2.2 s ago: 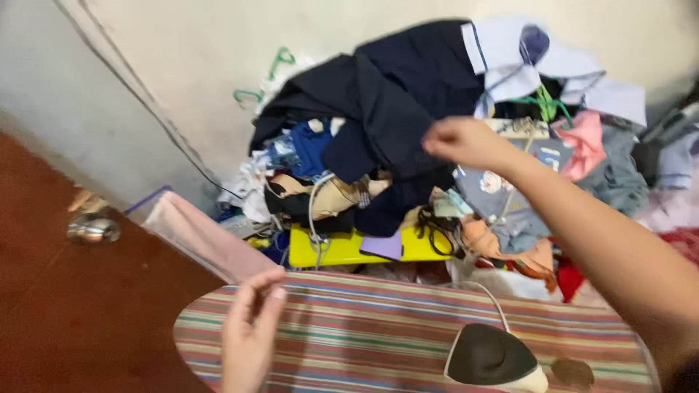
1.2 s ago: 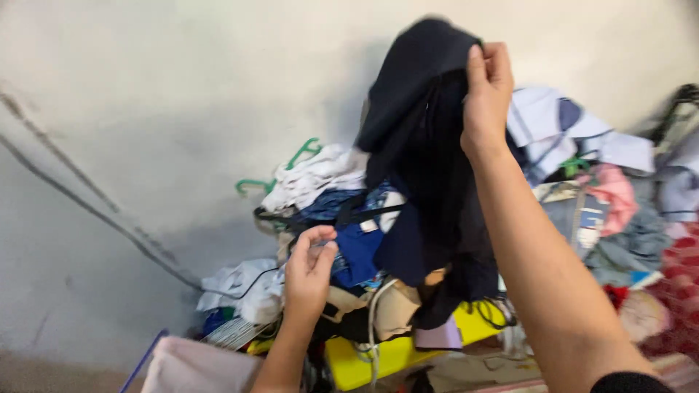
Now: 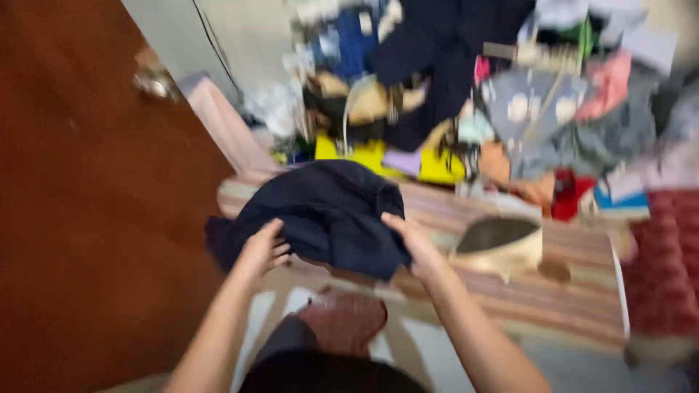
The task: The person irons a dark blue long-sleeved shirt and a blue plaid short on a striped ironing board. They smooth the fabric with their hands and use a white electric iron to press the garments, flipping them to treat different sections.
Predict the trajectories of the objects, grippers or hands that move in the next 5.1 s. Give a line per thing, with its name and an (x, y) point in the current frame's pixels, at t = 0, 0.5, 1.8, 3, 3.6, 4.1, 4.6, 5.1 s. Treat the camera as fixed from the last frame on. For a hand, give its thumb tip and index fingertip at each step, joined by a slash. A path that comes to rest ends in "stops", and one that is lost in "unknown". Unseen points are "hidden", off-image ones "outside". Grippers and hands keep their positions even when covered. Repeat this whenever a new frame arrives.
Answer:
dark navy trousers: (317, 218) (294, 245) (408, 145) (380, 247) (380, 247) (401, 269) (366, 246) (359, 244)
white electric iron: (498, 245) (498, 245) (613, 241) (552, 239) (573, 252) (637, 265) (441, 275) (465, 305)
left hand: (272, 226)/(279, 236) (330, 241)/(313, 241) (316, 81)/(330, 58) (595, 261)/(599, 257) (572, 300)/(586, 269) (540, 356)/(525, 340) (300, 254)/(279, 237) (279, 234)/(254, 211)
right hand: (384, 223)/(377, 219) (384, 257)/(364, 252) (667, 251)/(671, 250) (610, 244)/(602, 246) (632, 273)/(625, 266) (676, 276)/(680, 282) (437, 263)/(446, 246) (452, 280)/(462, 272)

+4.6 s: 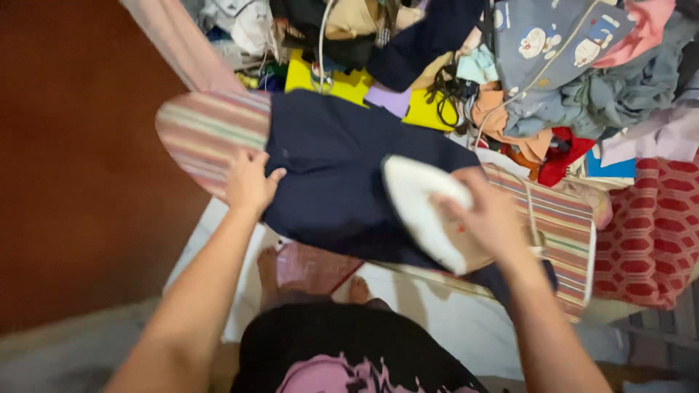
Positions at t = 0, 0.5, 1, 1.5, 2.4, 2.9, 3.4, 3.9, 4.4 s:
dark navy trousers: (360, 175) (353, 172) (346, 168) (345, 177) (364, 179) (371, 190) (376, 170) (385, 167) (371, 180)
white electric iron: (439, 213) (441, 237) (683, 329) outside (569, 252) (392, 241) (290, 183) (284, 170) (423, 236)
left hand: (285, 177)/(261, 156) (261, 151)/(233, 122) (374, 214)/(382, 205) (476, 301)/(475, 291) (393, 215)/(388, 210) (275, 158)/(254, 151) (270, 136)/(261, 117) (262, 132)/(257, 124) (307, 144)/(320, 155)
right hand: (439, 200)/(452, 182) (452, 221)/(465, 212) outside outside (585, 246)/(595, 224) (386, 240)/(391, 223) (280, 181)/(282, 171) (276, 167)/(279, 156) (424, 223)/(433, 210)

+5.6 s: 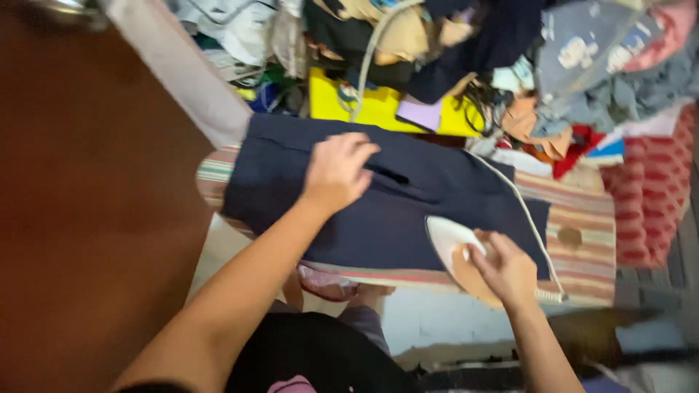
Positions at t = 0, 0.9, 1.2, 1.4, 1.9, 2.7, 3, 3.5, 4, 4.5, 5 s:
dark navy trousers: (377, 202) (362, 188) (360, 185) (365, 190) (364, 185) (376, 173) (381, 164) (373, 193) (352, 197) (331, 207) (342, 201)
white electric iron: (466, 257) (423, 212) (392, 188) (341, 161) (319, 157) (294, 180) (370, 214) (473, 247) (361, 192) (495, 266) (423, 215)
left hand: (368, 174)/(373, 147) (248, 164)/(226, 157) (261, 161)/(222, 158) (258, 160)/(228, 154) (245, 152)/(229, 145) (227, 150)/(223, 151) (235, 147)/(227, 149) (265, 144)/(227, 147) (220, 151)/(199, 146) (193, 175)/(165, 153) (344, 226)/(325, 200)
right hand: (464, 243)/(472, 233) (423, 190)/(431, 187) (384, 160)/(393, 155) (331, 133)/(340, 127) (302, 128)/(310, 119) (280, 154)/(294, 149) (360, 198)/(367, 186) (479, 229)/(485, 221) (353, 173)/(361, 163) (496, 245)/(504, 239) (409, 202)/(417, 197)

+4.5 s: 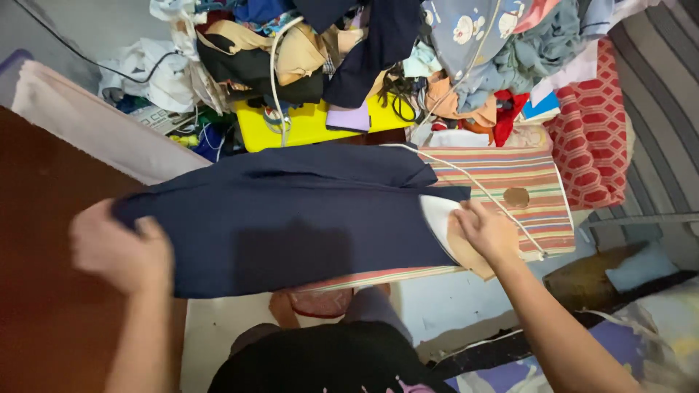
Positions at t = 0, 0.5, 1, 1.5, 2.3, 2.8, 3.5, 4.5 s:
dark navy trousers: (289, 218) (299, 210) (299, 201) (299, 201) (288, 213) (318, 213) (295, 216) (325, 197)
white electric iron: (461, 233) (375, 202) (451, 205) (390, 217) (558, 219) (573, 179) (558, 183) (532, 166)
left hand: (144, 221)/(109, 207) (307, 233)/(281, 213) (336, 278)/(312, 276) (353, 278)/(334, 275) (401, 167)/(390, 157) (456, 254)/(444, 237) (451, 231)/(449, 195) (396, 211)/(395, 199)
right hand: (455, 212)/(462, 205) (358, 194)/(365, 187) (438, 199)/(436, 187) (371, 212)/(373, 200) (572, 196)/(566, 193) (601, 156)/(598, 154) (587, 162)/(582, 163) (552, 140)/(549, 140)

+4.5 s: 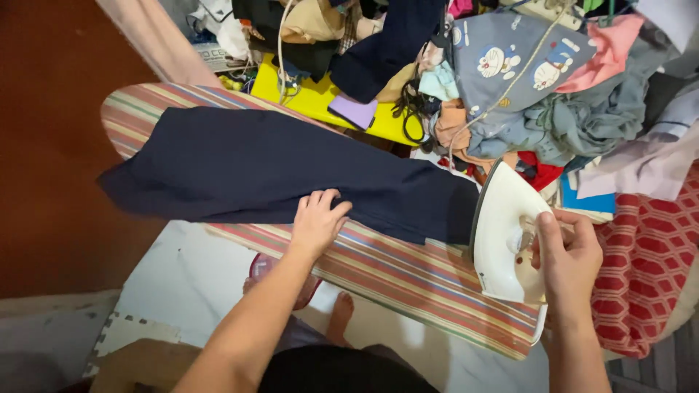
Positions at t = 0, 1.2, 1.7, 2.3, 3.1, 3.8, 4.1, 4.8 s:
dark navy trousers: (289, 175) (280, 200) (275, 197) (265, 189) (234, 188) (228, 195) (223, 183) (236, 189)
white electric iron: (511, 238) (247, 139) (314, 178) (217, 173) (357, 208) (353, 193) (357, 192) (374, 201)
left hand: (346, 219)/(348, 206) (187, 133)/(176, 125) (202, 157)/(181, 159) (168, 131)/(165, 126) (119, 130)/(106, 122) (87, 139)/(65, 138) (126, 110)/(114, 91) (222, 140)/(214, 134)
right hand: (545, 216)/(546, 217) (235, 118)/(249, 113) (320, 151)/(337, 148) (219, 172)/(230, 163) (372, 178)/(390, 180) (370, 162)/(385, 171) (370, 161)/(387, 164) (388, 168)/(405, 174)

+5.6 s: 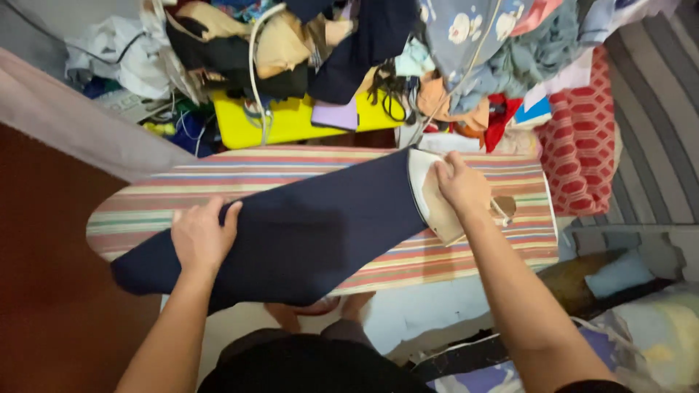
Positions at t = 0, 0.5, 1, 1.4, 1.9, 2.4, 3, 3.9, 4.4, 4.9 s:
dark navy trousers: (284, 240) (288, 228) (315, 240) (396, 264) (414, 211) outside (309, 190) (281, 197) (261, 178) (271, 176)
white electric iron: (437, 196) (461, 205) (492, 219) (513, 215) (513, 215) (513, 215) (513, 215) (519, 183) (281, 234) (267, 209)
left hand: (238, 204)/(223, 207) (236, 203)/(221, 200) (291, 198)/(280, 196) (388, 229)/(370, 217) (372, 202)/(359, 170) unknown
right hand: (438, 167)/(450, 163) (466, 172)/(476, 169) (490, 229)/(494, 213) (511, 234)/(528, 229) (493, 77)/(485, 63) outside (426, 237)/(427, 231) (523, 176)/(534, 151) (266, 238)/(264, 220) (242, 202)/(246, 181)

